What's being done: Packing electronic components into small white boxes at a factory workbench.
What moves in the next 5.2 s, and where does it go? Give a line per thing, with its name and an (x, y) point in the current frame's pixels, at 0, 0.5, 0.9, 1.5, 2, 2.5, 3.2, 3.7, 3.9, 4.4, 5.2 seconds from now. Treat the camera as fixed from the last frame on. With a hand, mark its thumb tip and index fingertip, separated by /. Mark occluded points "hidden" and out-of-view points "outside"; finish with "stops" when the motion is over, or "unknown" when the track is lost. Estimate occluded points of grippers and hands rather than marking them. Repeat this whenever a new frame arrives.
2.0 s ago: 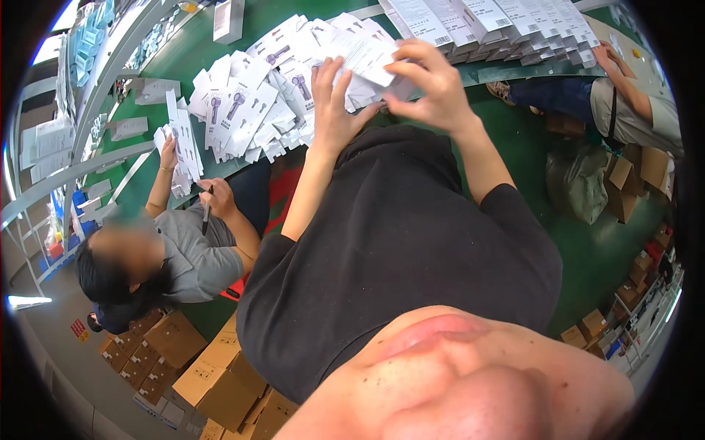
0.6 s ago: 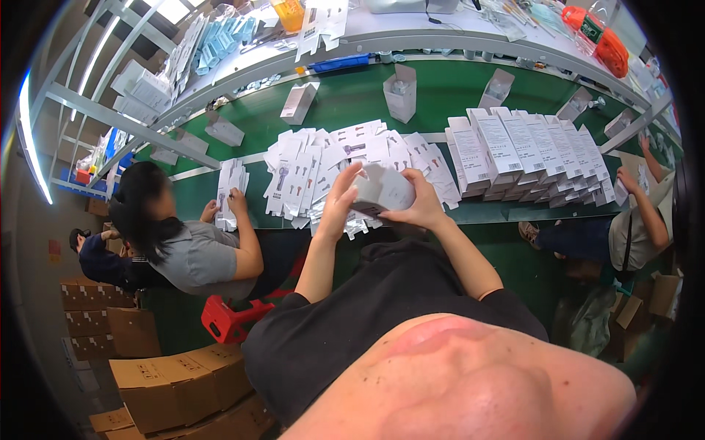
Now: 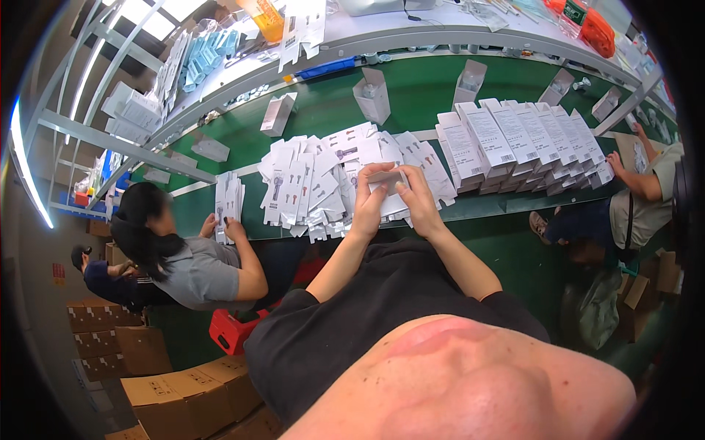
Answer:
white printed product box: (387, 189) (375, 192) (385, 185) (434, 164) (449, 159) (457, 167) stops
white printed product box: hidden hidden hidden (381, 173) (379, 171) (383, 188) (391, 199) (394, 195) (396, 199) (400, 200) (407, 205)
left hand: (384, 187)/(379, 158) (385, 195)/(390, 175) (397, 209)/(391, 177) (391, 222)/(390, 187) (379, 224)/(389, 194) (376, 217)/(379, 198) (375, 202)/(368, 173) (390, 196)/(389, 167) (391, 196)/(393, 170) (392, 208)/(397, 194) (400, 218)/(398, 187)
right hand: (399, 187)/(393, 167) (401, 190)/(393, 172) (405, 190)/(402, 172) (427, 188)/(432, 171) (450, 179)/(451, 162) (446, 188)/(459, 164) (390, 227)/(401, 170) (400, 195)/(399, 170) (405, 197)/(401, 175) (417, 204)/(407, 178) (410, 212)/(409, 187)

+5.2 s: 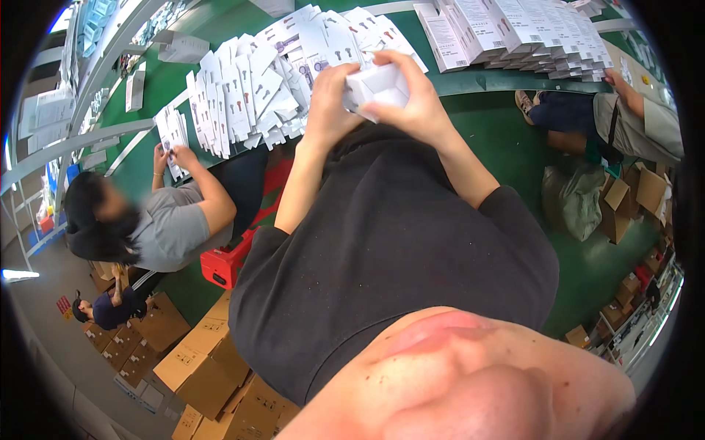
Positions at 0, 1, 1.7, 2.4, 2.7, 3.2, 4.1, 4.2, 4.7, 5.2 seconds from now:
white printed product box: (376, 90) (428, 35) (437, 36) (439, 41) stops
white printed product box: hidden (335, 68) (329, 78) (341, 71) (346, 79) (344, 82) (366, 75) (366, 72) (431, 28) (441, 42)
white printed product box: hidden hidden hidden hidden hidden hidden hidden hidden (335, 52) (334, 77)
left hand: (367, 106)/(359, 70) (339, 121)/(344, 87) (335, 131)/(344, 108) (326, 87)/(326, 69) (327, 93)/(332, 76) (343, 106)/(319, 55) (358, 83)/(360, 75) (360, 83)/(364, 68) (354, 91)/(343, 59) (340, 119)/(341, 97)
right hand: (380, 98)/(374, 68) (426, 66)/(433, 48) (439, 69)/(447, 51) (354, 106)/(343, 40) (363, 101)/(344, 46) (361, 113)/(362, 52) (375, 78)/(362, 47) (373, 75)/(362, 45) (430, 58)/(437, 40) (427, 76)/(433, 63)

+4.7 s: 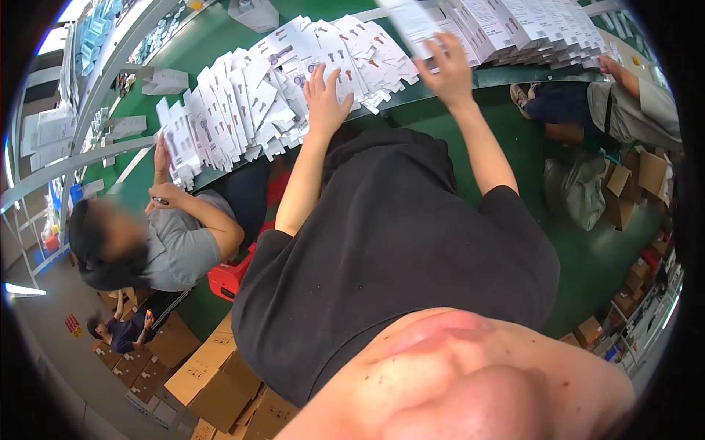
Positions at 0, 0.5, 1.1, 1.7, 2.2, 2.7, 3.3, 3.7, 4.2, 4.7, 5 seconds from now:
white printed product box: (419, 30) (430, 43) (428, 43) (428, 43) (428, 43) (428, 43) (428, 43) hidden hidden hidden hidden
white printed product box: (328, 60) (329, 85) (352, 81) (339, 89) (358, 89) (349, 88) (357, 93) (425, 28) (430, 35) stops
white printed product box: hidden hidden hidden hidden hidden hidden hidden (331, 71) (327, 86) (343, 93) (332, 100)
left hand: (349, 97)/(337, 67) (337, 126)/(337, 104) (337, 118)/(340, 93) (329, 102)/(301, 60) (367, 111)/(339, 82) (346, 97)/(340, 66) (354, 106)/(344, 79) (356, 100)/(340, 71) (339, 125)/(338, 113) (325, 115)/(323, 96) (314, 132)/(316, 109)
right hand: (420, 59)/(425, 41) (420, 78)/(425, 65) (360, 106)/(354, 52) (357, 105)/(342, 51) (365, 92)/(338, 61) (360, 81)/(338, 61) (363, 104)/(351, 65) (427, 64)/(430, 44) (407, 101)/(403, 92) (335, 125)/(322, 56) (345, 130)/(319, 73)

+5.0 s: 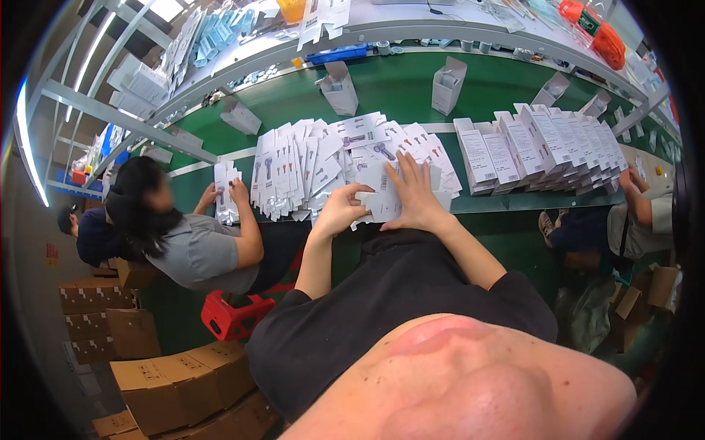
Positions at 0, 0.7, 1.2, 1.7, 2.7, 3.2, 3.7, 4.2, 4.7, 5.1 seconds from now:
white printed product box: (388, 192) (395, 181) (392, 188) (399, 194) (424, 182) (514, 158) stops
white printed product box: hidden hidden hidden hidden hidden (383, 167) (379, 148) (388, 153) (410, 161) (430, 149)
left hand: (364, 214)/(372, 196) (399, 195)/(393, 158) (389, 185)/(394, 165) (392, 197)/(398, 181) (421, 208)/(415, 174) (412, 179)/(406, 159) (388, 131)/(365, 122) (400, 167)/(398, 153) (421, 171)/(424, 161) (415, 157)/(422, 139)
right hand: (388, 222)/(385, 166) (397, 192)/(405, 160) (401, 188)/(397, 164) (408, 186)/(400, 169) (438, 204)/(441, 182) (474, 201)/(479, 197) (427, 228)/(427, 220) (428, 223)/(430, 215) (421, 240)/(422, 231) (445, 240)/(444, 231)

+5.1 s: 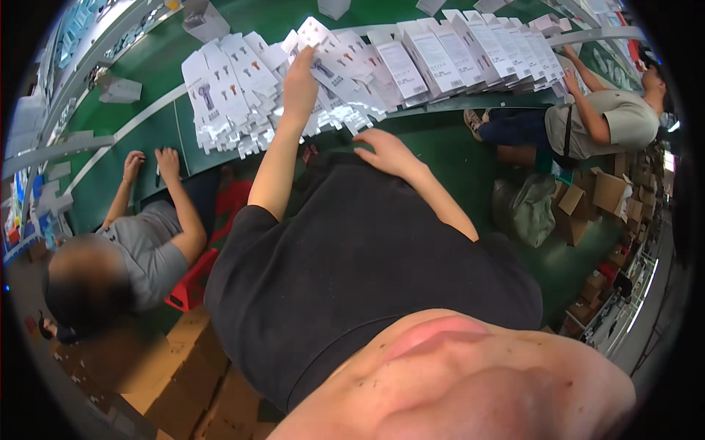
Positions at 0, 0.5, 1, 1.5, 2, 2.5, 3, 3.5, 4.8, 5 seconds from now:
white printed product box: (328, 60) (385, 140) (357, 142) (324, 129) (307, 114) (334, 117) (348, 119) (460, 67) hidden hidden
left hand: (311, 72)/(317, 52) (351, 166)/(358, 140) (339, 150)/(345, 127) (321, 146)/(311, 108) (303, 112)/(303, 88) (329, 134)/(325, 94) (351, 144)/(346, 93) (345, 85)/(339, 58) (377, 117)/(379, 92) (358, 91)/(346, 65)
right hand: (361, 154)/(358, 143) (367, 167)/(380, 112) (331, 173)/(353, 105) (324, 141)/(345, 88) (319, 112)/(311, 86) (346, 118)/(334, 88) (364, 120)/(362, 91) (445, 79)/(467, 54) (403, 108)/(405, 88) (376, 122)/(378, 103)

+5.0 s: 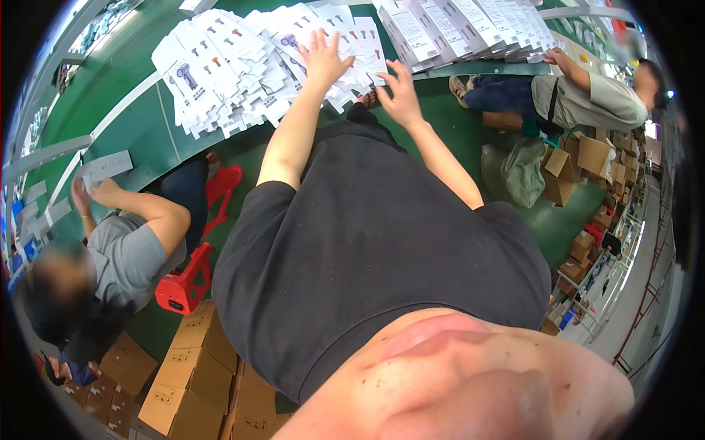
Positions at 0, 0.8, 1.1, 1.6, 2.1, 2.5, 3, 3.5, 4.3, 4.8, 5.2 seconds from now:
white printed product box: (319, 49) (327, 68) (348, 92) (328, 98) (333, 73) (330, 73) (337, 73) (346, 46) (417, 22) stops
white printed product box: hidden hidden hidden hidden hidden hidden hidden hidden (312, 67) (306, 91) (316, 88)
left hand: (353, 58)/(341, 32) (322, 102)/(331, 76) (327, 105)/(332, 72) (314, 120)/(308, 67) (333, 71)/(315, 33) (326, 73)/(323, 35) (329, 84)/(331, 72) (332, 85)/(325, 48) (245, 102)/(232, 73) (310, 125)/(286, 80) (328, 130)/(302, 72)
right hand: (378, 87)/(379, 68) (357, 103)/(361, 73) (341, 116)/(343, 47) (339, 119)/(333, 54) (346, 69)/(335, 43) (348, 63)/(330, 42) (354, 80)/(334, 46) (369, 78)/(367, 44) (343, 85)/(342, 66) (297, 111)/(284, 64) (312, 106)/(303, 52)

